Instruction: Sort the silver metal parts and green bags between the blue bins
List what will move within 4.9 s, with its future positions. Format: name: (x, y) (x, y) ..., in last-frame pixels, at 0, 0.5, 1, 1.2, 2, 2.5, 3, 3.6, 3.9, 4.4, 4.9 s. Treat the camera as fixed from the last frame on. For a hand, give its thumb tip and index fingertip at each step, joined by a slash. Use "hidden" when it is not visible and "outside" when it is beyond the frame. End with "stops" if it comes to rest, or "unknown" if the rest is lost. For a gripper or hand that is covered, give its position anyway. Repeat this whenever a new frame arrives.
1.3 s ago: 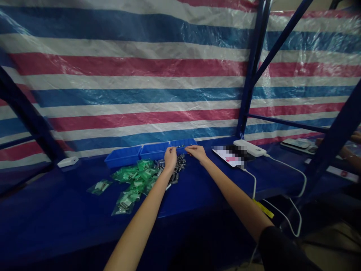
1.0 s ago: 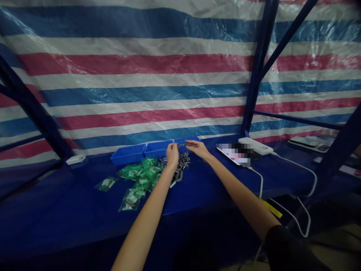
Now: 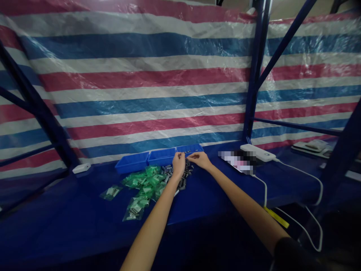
small silver metal part: hidden hidden hidden hidden hidden hidden hidden (189, 165) (189, 153) stops
right hand: (187, 159)/(187, 159) (188, 154)/(187, 151) (187, 155)/(186, 153) (188, 153)/(186, 154) (191, 152)/(191, 154) (190, 153)/(189, 149) (189, 168)/(188, 166) (190, 167)/(188, 165) (189, 154)/(187, 155) (187, 155)/(185, 151) (186, 155)/(183, 151)

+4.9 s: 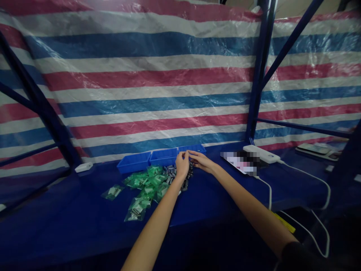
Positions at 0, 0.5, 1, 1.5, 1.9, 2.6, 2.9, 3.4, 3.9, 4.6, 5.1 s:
small silver metal part: hidden hidden hidden hidden (193, 161) (190, 154) (189, 153) (190, 153) (194, 153) hidden hidden
right hand: (188, 155)/(186, 151) (191, 153)/(188, 152) (194, 151)/(192, 151) (196, 162)/(192, 160) (195, 163)/(193, 161) (191, 156)/(190, 155) (189, 155)/(189, 153) (190, 153)/(189, 153) (193, 152)/(192, 153) (189, 174)/(186, 165) (190, 169)/(187, 168)

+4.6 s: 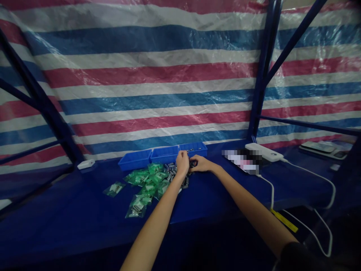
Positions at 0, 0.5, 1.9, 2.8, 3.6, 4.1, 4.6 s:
small silver metal part: hidden (190, 163) (189, 151) (194, 152) hidden hidden hidden
right hand: (190, 172)/(186, 163) (191, 166)/(188, 165) (190, 153)/(188, 151) (193, 153)/(192, 151) (192, 164)/(193, 163) stops

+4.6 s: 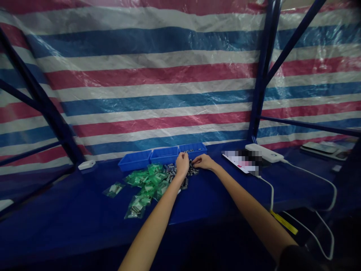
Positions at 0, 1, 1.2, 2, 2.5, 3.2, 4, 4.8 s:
small silver metal part: (192, 163) (194, 159) (194, 153) (191, 152) hidden hidden hidden hidden
right hand: (194, 167)/(192, 164) (195, 160)/(195, 160) (194, 154)/(193, 155) (191, 152)/(189, 152) (192, 152)/(190, 149) (195, 174)/(193, 167) (192, 157)/(190, 151) (191, 153)/(190, 150)

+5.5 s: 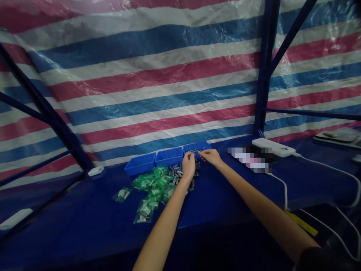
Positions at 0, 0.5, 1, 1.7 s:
left hand: (193, 154)/(195, 156) (190, 153)/(193, 155) (197, 158)/(199, 159) (202, 165)/(203, 163)
right hand: (198, 152)/(199, 155) (198, 160)/(196, 157) (202, 155)/(199, 154) (272, 147)/(269, 139)

